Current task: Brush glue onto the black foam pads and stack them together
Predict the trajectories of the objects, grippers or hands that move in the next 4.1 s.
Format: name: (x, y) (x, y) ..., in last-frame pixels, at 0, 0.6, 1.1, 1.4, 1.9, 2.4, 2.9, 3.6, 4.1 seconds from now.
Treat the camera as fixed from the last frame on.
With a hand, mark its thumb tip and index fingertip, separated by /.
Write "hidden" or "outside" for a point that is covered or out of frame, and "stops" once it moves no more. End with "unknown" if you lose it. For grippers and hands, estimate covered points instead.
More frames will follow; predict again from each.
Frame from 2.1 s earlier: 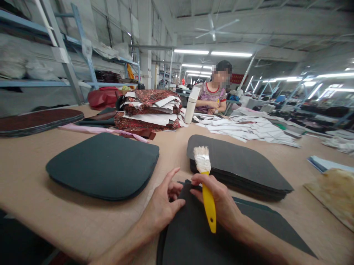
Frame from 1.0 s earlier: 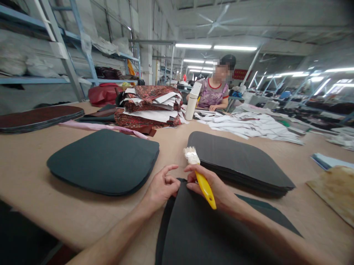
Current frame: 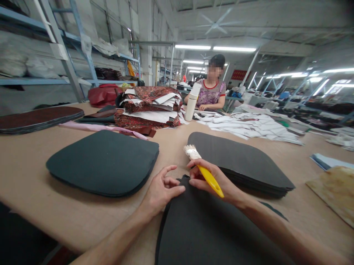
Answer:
yellow-handled glue brush: (203, 170) (205, 169) (244, 221) outside outside outside outside (259, 233) (312, 251)
black foam pad: (217, 232) (217, 231) (228, 255) (238, 262) outside (245, 264) outside (237, 254) (240, 255)
left hand: (187, 188)/(177, 168) (184, 187)/(177, 183) (179, 185)/(180, 182) (181, 188)/(174, 172) (172, 250)/(170, 195) (167, 251)/(176, 202) (200, 224)/(207, 217) (214, 217)/(225, 207) (208, 220)/(212, 199)
right hand: (191, 184)/(188, 169) (191, 176)/(191, 166) unknown

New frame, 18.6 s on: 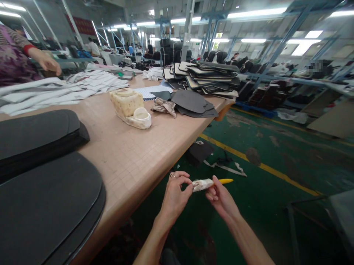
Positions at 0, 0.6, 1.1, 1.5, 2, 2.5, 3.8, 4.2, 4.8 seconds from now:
yellow-handled glue brush: (213, 183) (232, 180) (222, 178) (217, 176) (214, 175) (216, 174) (212, 175) (214, 175) (246, 173)
left hand: (190, 185)/(194, 187) (195, 175)/(201, 174) (189, 175)/(197, 177) (196, 176)/(199, 176) (193, 176)/(196, 177) (185, 175)/(189, 176) (189, 176)/(193, 176) (189, 178)/(194, 179) (182, 178)/(188, 179)
right hand: (212, 177)/(213, 188) (233, 175)/(234, 183) (223, 172)/(223, 179) (219, 171)/(218, 178) (215, 170)/(215, 179) (217, 168)/(218, 177) (211, 170)/(212, 178) (214, 168)/(215, 178) (240, 167)/(242, 174)

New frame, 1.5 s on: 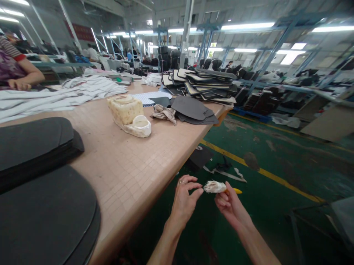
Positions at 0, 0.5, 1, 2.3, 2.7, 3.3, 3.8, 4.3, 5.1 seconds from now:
yellow-handled glue brush: (223, 188) (220, 187) (222, 187) (217, 188) (219, 187) (253, 185) (225, 185) (217, 188) (218, 186)
left hand: (201, 190)/(205, 189) (198, 190)/(202, 191) (189, 188)/(194, 189) (193, 189)/(198, 190) (194, 192)/(200, 193) (186, 192)/(193, 193) (195, 192)/(200, 187) (199, 191)/(203, 188) (195, 192)/(202, 194)
right hand: (225, 183)/(224, 191) (221, 182)/(221, 192) (223, 180)/(224, 189) (217, 182)/(218, 191) (219, 180)/(221, 191) (246, 177)/(249, 185) (227, 178)/(227, 187) (219, 182)/(219, 192) (217, 179)/(219, 191)

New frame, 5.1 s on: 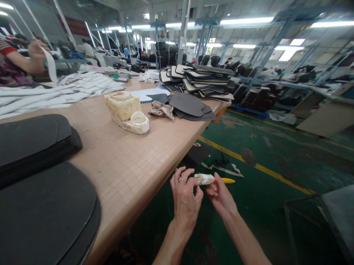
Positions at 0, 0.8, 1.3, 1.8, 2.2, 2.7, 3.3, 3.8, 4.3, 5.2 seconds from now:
yellow-handled glue brush: (214, 180) (208, 177) (210, 178) (214, 180) (231, 180) (224, 181) (222, 183) (219, 183) (223, 178) (240, 182)
left hand: (192, 186)/(199, 187) (185, 179)/(190, 177) (190, 182)/(193, 180) (191, 184)/(197, 186) (197, 185)/(201, 189) (204, 189)/(206, 193) (205, 189)/(202, 195) (205, 185)/(203, 184) (199, 183)/(199, 176) (197, 183)/(195, 178)
right hand: (214, 173)/(215, 184) (211, 171)/(210, 180) (211, 172)/(211, 181) (215, 173)/(216, 185) (233, 174)/(233, 183) (227, 174)/(228, 184) (224, 175)/(225, 184) (224, 173)/(225, 184) (225, 175)/(222, 176) (237, 183)/(233, 176)

